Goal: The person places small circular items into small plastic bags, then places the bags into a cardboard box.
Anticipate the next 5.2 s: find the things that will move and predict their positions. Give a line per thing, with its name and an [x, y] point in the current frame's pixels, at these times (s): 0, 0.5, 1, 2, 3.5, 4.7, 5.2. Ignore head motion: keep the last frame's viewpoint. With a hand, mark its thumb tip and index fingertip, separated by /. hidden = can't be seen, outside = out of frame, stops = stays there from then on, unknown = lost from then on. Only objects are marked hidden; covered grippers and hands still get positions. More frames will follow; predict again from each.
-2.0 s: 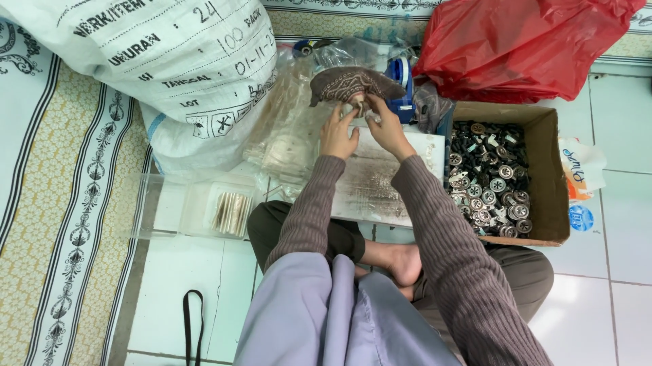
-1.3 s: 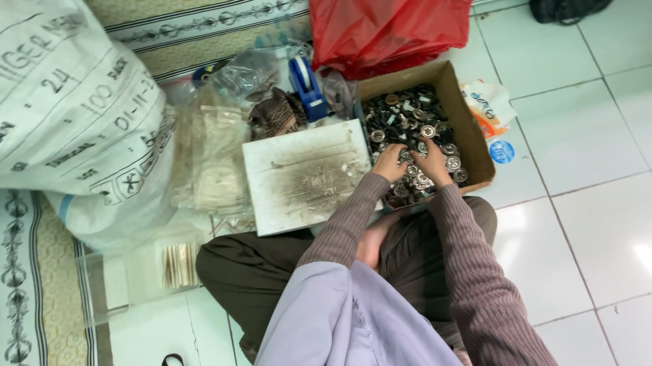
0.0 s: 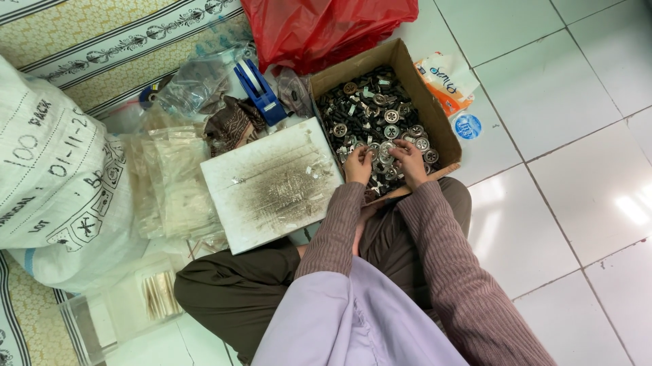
round metal button: [386, 150] [376, 150] [348, 161] [280, 151] stops
left hand: [369, 152]/[367, 149] [371, 153]/[370, 148] [344, 165]/[341, 159] [288, 175]/[285, 159] [355, 163]/[354, 149] [354, 142]/[354, 136] [354, 147]/[353, 146]
right hand: [388, 148]/[393, 141] [377, 155]/[379, 152] [348, 164]/[348, 166] [298, 173]/[292, 165] [352, 160]/[357, 155] [360, 137]/[365, 133] [356, 146]/[356, 144]

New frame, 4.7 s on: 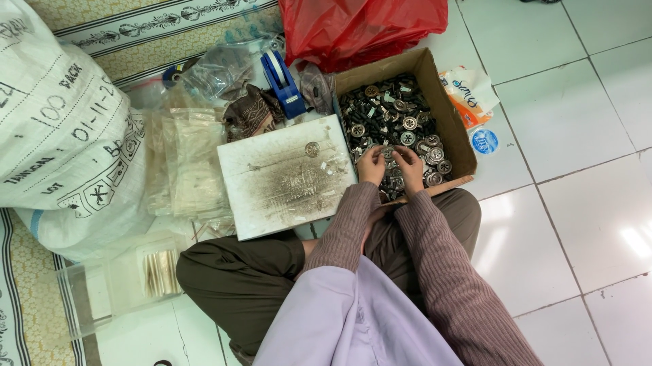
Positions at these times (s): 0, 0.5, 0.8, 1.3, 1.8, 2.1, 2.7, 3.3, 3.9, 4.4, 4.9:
round metal button: [388, 153] [386, 156] [305, 163] [292, 158] stops
round metal button: hidden hidden hidden hidden hidden hidden hidden [378, 162] [383, 157] [346, 159] [274, 166]
left hand: [383, 153]/[382, 147] [385, 158]/[384, 157] [305, 167]/[303, 166] [295, 174]/[295, 163] [295, 177]/[290, 160] [284, 171]/[261, 156] [375, 184]/[373, 162] [375, 172]/[373, 162] [380, 161]/[380, 159] [341, 166]/[340, 165] [275, 174]/[273, 168]
right hand: [391, 149]/[395, 145] [387, 157]/[387, 155] [330, 175]/[329, 163] [298, 182]/[301, 159] [299, 183]/[301, 159] [318, 172]/[323, 143] [380, 176]/[390, 159] [379, 163]/[379, 157] [384, 161]/[383, 154] [348, 160]/[346, 156] [286, 184]/[285, 161]

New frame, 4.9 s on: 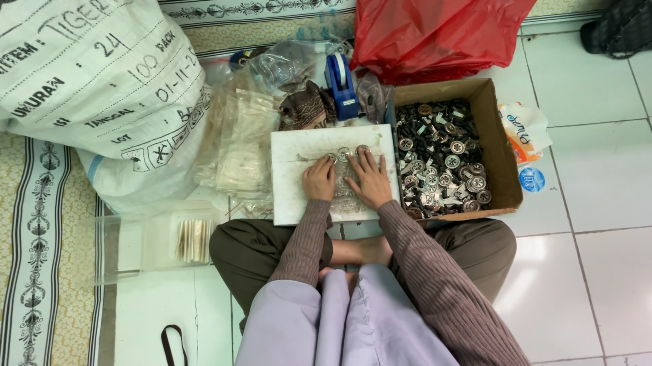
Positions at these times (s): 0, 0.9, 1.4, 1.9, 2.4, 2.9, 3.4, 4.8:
round metal button: hidden hidden hidden hidden [433, 176] [432, 170] [425, 170] [360, 167]
left hand: [333, 166]/[332, 160] [342, 171]/[342, 159] [395, 160]/[397, 147] [422, 193]/[421, 189] [421, 187]/[425, 169] [428, 175]/[428, 166] [429, 170]/[425, 171] [358, 179]/[359, 167]
right hand: [343, 177]/[347, 155] [348, 177]/[353, 155] [424, 178]/[437, 167] [414, 199]/[423, 189] [432, 182]/[438, 176] [440, 178]/[442, 172] [438, 174]/[439, 173] [362, 175]/[359, 169]

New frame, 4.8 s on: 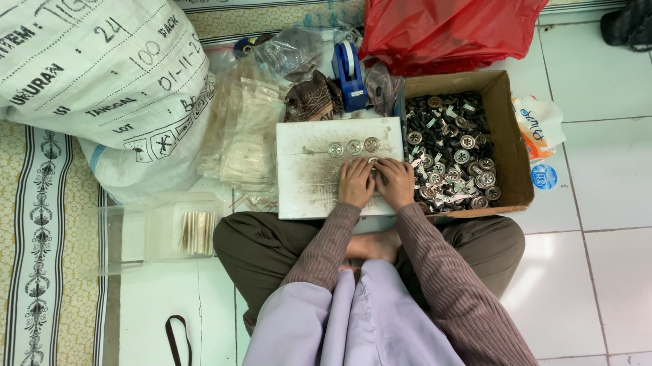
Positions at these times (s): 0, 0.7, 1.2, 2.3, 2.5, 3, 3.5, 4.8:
round metal button: hidden hidden hidden [437, 170] [418, 168] [352, 163] stops
left hand: [371, 174]/[374, 162] [399, 164]/[401, 153] [425, 194]/[425, 173] [437, 169]/[437, 167] [417, 168]/[415, 166] [351, 162]/[346, 161] [360, 169]/[353, 158] [428, 182]/[436, 163]
right hand: [377, 171]/[374, 165] [433, 161]/[446, 150] [434, 175]/[447, 167] [440, 174]/[442, 170] [421, 173]/[425, 170] [368, 177]/[369, 161] [365, 178]/[368, 162] [420, 189]/[434, 174]

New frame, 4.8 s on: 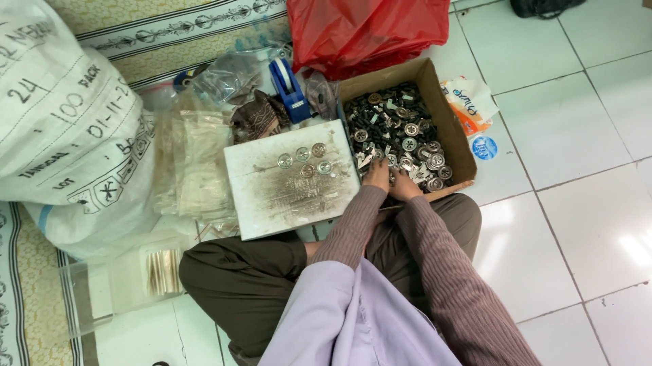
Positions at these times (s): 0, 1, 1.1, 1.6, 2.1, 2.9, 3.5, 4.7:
round metal button: hidden [404, 160] [403, 159] [391, 159] [395, 160] [287, 175] [288, 175] [291, 170]
left hand: [384, 177]/[387, 157] [391, 170]/[389, 155] [393, 168]/[391, 162] [385, 160]/[384, 159] [391, 165]/[394, 161] [288, 185]/[289, 177] [292, 185]/[293, 178] [382, 187]/[382, 170]
right hand: [377, 185]/[389, 168] [403, 155]/[400, 163] [403, 153]/[397, 158] [394, 159]/[399, 148] [395, 162]/[393, 157] [305, 193]/[302, 173] [305, 193]/[303, 172] [382, 179]/[391, 163]

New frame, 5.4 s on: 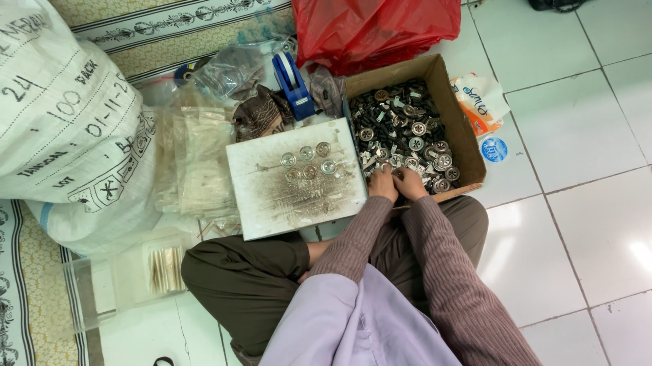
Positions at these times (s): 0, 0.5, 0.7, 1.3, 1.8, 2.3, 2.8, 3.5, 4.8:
round metal button: hidden hidden hidden hidden hidden [396, 155] [376, 163] [326, 182] [331, 174]
left hand: [390, 188]/[386, 170] [395, 164]/[395, 163] [397, 164]/[396, 157] [385, 183]/[379, 168] [385, 177]/[386, 167] [399, 156]/[391, 148] [373, 168]/[372, 163] [315, 185]/[307, 168] [391, 170]/[391, 146]
right hand: [392, 174]/[394, 172] [400, 162]/[400, 163] [400, 162]/[398, 160] [396, 172]/[405, 159] [388, 174]/[394, 168] [404, 155]/[403, 152] [380, 167]/[381, 164] [323, 192]/[321, 180] [387, 154]/[394, 144]

